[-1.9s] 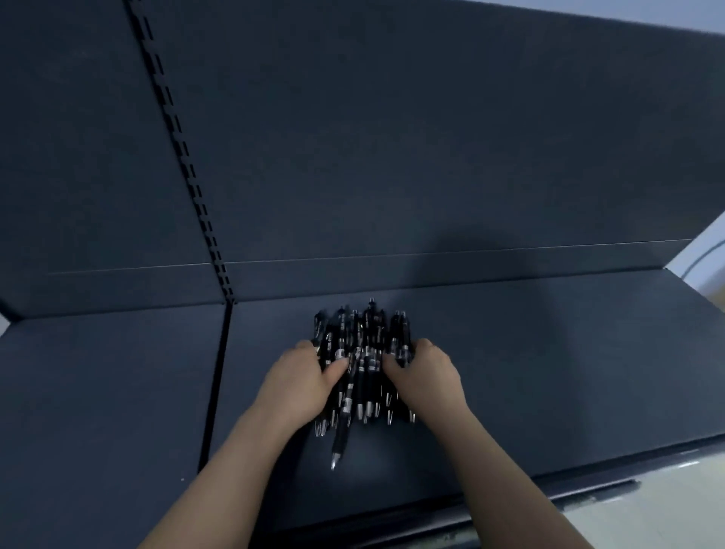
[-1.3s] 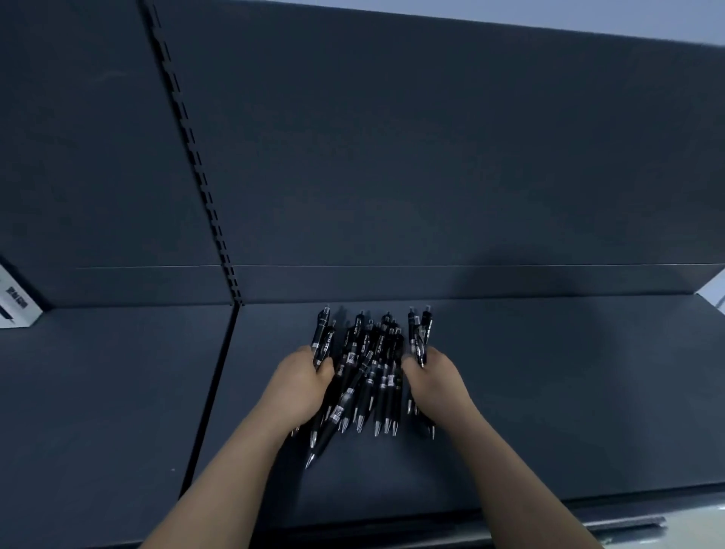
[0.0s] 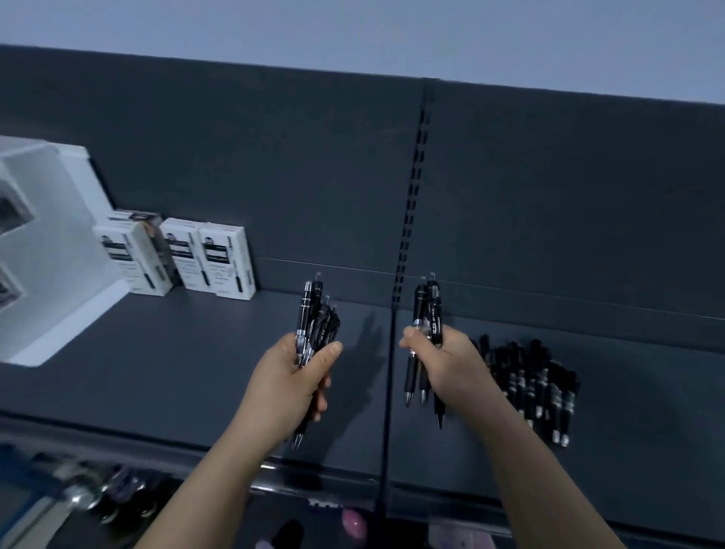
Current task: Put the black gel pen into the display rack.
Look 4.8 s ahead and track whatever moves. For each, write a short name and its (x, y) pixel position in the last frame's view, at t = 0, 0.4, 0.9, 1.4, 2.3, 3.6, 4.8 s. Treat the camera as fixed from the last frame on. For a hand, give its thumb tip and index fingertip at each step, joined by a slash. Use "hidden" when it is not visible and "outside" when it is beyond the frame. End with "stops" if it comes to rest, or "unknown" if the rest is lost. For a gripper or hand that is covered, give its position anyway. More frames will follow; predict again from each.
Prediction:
bunch of black gel pens: (312, 345) (51, 367) outside outside outside outside outside
bunch of black gel pens: (425, 342) (198, 352) (43, 312) outside outside hidden hidden
left hand: (337, 343)/(323, 360) (85, 362)/(63, 391) outside outside outside outside outside
right hand: (408, 327)/(403, 348) (178, 341)/(184, 363) (10, 310)/(34, 333) outside outside outside outside

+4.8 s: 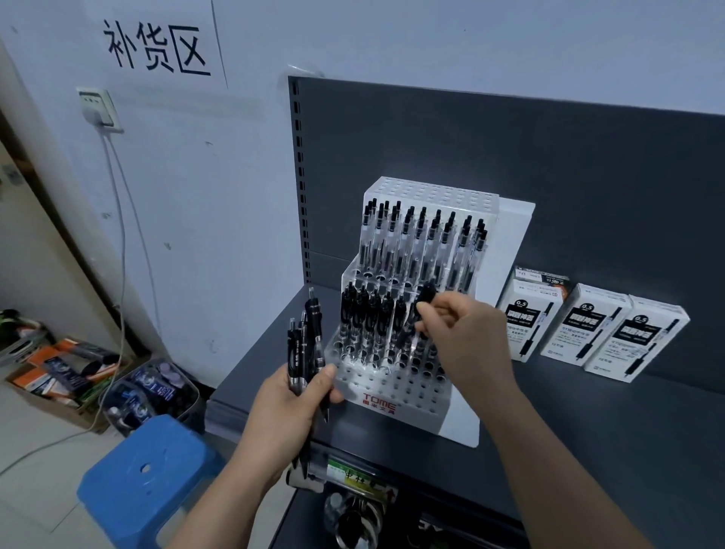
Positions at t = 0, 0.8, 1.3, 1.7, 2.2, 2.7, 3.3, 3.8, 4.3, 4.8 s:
bunch of black gel pens: (305, 362) (344, 368) (309, 368) (302, 367) (322, 370) (327, 364) (341, 368) (372, 376) (338, 356) (362, 361)
black gel pen: hidden (379, 358) (424, 323) (410, 333) hidden hidden hidden hidden hidden hidden
black gel pen: hidden hidden hidden (334, 339) (364, 349) (440, 332) (433, 340) hidden hidden hidden
black gel pen: hidden hidden hidden hidden hidden hidden hidden (399, 372) (452, 332) hidden
left hand: (334, 360)/(336, 386) (378, 397)/(360, 399) (331, 363)/(328, 376) (328, 363)/(328, 379) (349, 376)/(348, 383) (348, 359)/(360, 371) (362, 375)/(367, 379) (396, 379)/(399, 387) (345, 374)/(346, 385) (376, 368)/(387, 368)
right hand: (421, 305)/(424, 326) (380, 336)/(391, 357) (440, 315)/(451, 338) (416, 323)/(430, 348) (408, 325)/(418, 364) (464, 314)/(467, 310) (416, 322)/(430, 342) (405, 358)/(407, 356) (461, 312)/(464, 313) (432, 338)/(437, 362)

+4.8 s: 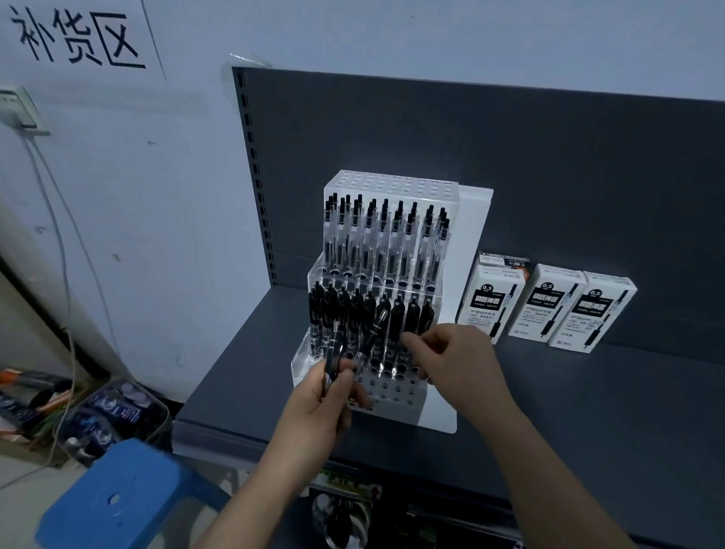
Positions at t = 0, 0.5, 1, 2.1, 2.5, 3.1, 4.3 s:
bunch of black gel pens: (334, 362) (350, 356) (343, 356) hidden hidden hidden hidden
black gel pen: (372, 336) (439, 329) (440, 316) (423, 328) (423, 335) hidden hidden
black gel pen: hidden hidden hidden (344, 365) (350, 363) (338, 349) (328, 332)
left hand: (350, 368)/(361, 367) (362, 362)/(366, 382) (339, 362)/(346, 389) (344, 377)/(356, 380) (350, 374)/(355, 367) (326, 370)/(338, 363) (284, 377)/(282, 361)
right hand: (404, 331)/(411, 355) (465, 306)/(471, 308) (450, 296)/(459, 302) (404, 326)/(409, 335) (438, 319)/(436, 324) (343, 336)/(362, 344) (333, 329)/(342, 349)

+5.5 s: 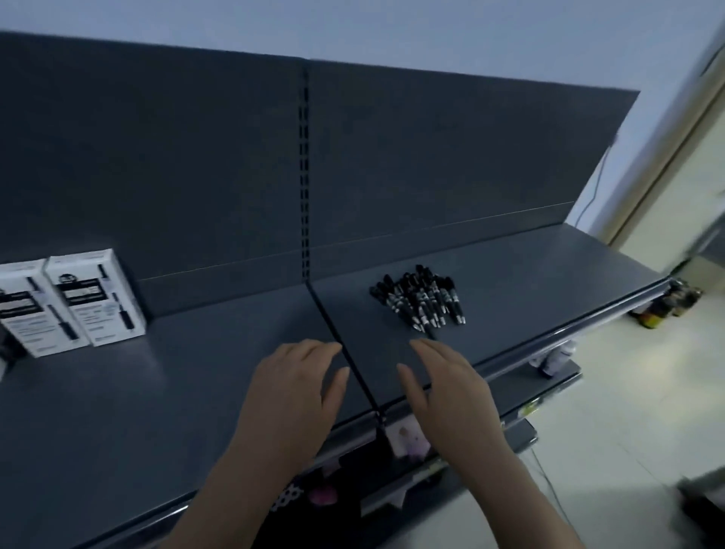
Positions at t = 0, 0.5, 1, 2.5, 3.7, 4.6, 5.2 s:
bunch of black gel pens: hidden (405, 295) (411, 293) (410, 286) outside outside outside
bunch of black gel pens: hidden (458, 285) (449, 296) (462, 277) (171, 429) outside outside
left hand: (345, 371)/(337, 357) (423, 297)/(395, 284) (431, 294)/(411, 296) (418, 285)/(420, 296) (83, 520)/outside outside outside
right hand: (398, 362)/(409, 331) (461, 299)/(464, 293) (437, 288)/(442, 281) (453, 273)/(464, 275) (137, 423)/(136, 441) outside outside

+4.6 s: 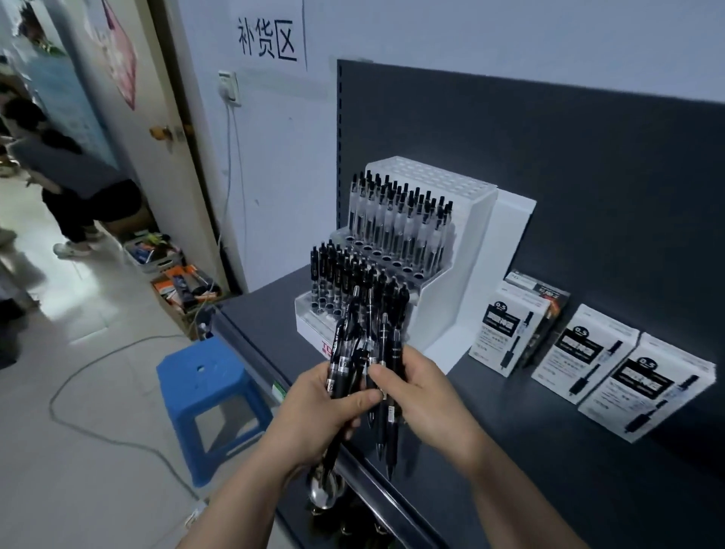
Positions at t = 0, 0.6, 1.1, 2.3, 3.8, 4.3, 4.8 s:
bunch of black gel pens: (346, 368) (296, 301) (261, 274) (257, 276) (263, 285) (254, 282) (250, 289)
bunch of black gel pens: (390, 374) (331, 323) hidden hidden hidden hidden hidden
black gel pen: hidden hidden (343, 281) (318, 283) hidden hidden hidden
black gel pen: hidden hidden hidden hidden (285, 282) (343, 268) (343, 291)
left hand: (379, 393)/(363, 388) (312, 330)/(301, 328) (280, 292)/(267, 299) (271, 294)/(266, 298) (274, 306)/(270, 311) (267, 290)/(266, 309) (264, 301)/(268, 306)
right hand: (371, 363)/(365, 362) (318, 324)/(319, 322) (343, 281)/(344, 277) (316, 275)/(325, 303) (318, 269)/(312, 283) (354, 264)/(351, 265) (341, 281)/(341, 303)

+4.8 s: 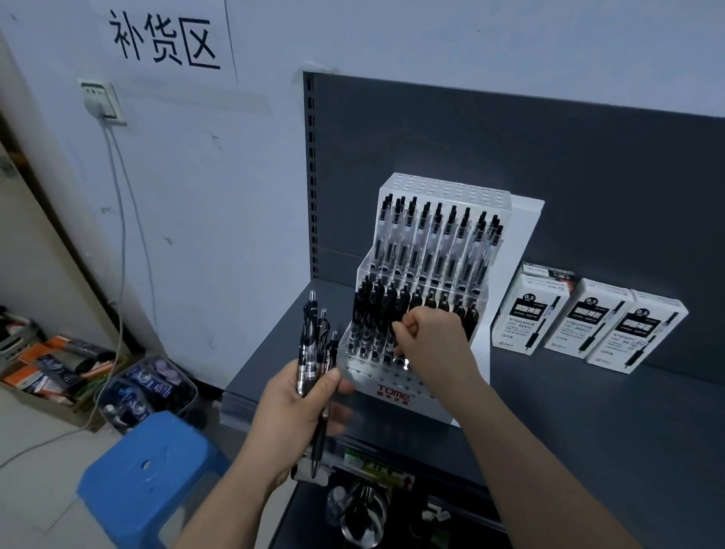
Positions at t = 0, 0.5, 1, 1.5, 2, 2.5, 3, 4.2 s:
bunch of black gel pens: (314, 362) (346, 370) (347, 362) (317, 356) (316, 341) (337, 349) (318, 324) (345, 338)
black gel pen: hidden (370, 372) (426, 342) (424, 323) (411, 327) hidden hidden hidden
black gel pen: hidden hidden hidden hidden hidden (388, 351) (450, 323) (436, 331)
left hand: (339, 370)/(343, 374) (378, 390)/(366, 389) (374, 367)/(372, 371) (338, 360)/(343, 368) (336, 351)/(345, 358) (358, 367)/(364, 370) (323, 356)/(321, 361) (350, 355)/(356, 357)
right hand: (397, 318)/(410, 342) (372, 355)/(381, 372) (448, 322)/(444, 325) (427, 305)/(445, 328) (405, 318)/(421, 343) (386, 337)/(393, 362) (447, 317)/(447, 322) (412, 331)/(431, 344)

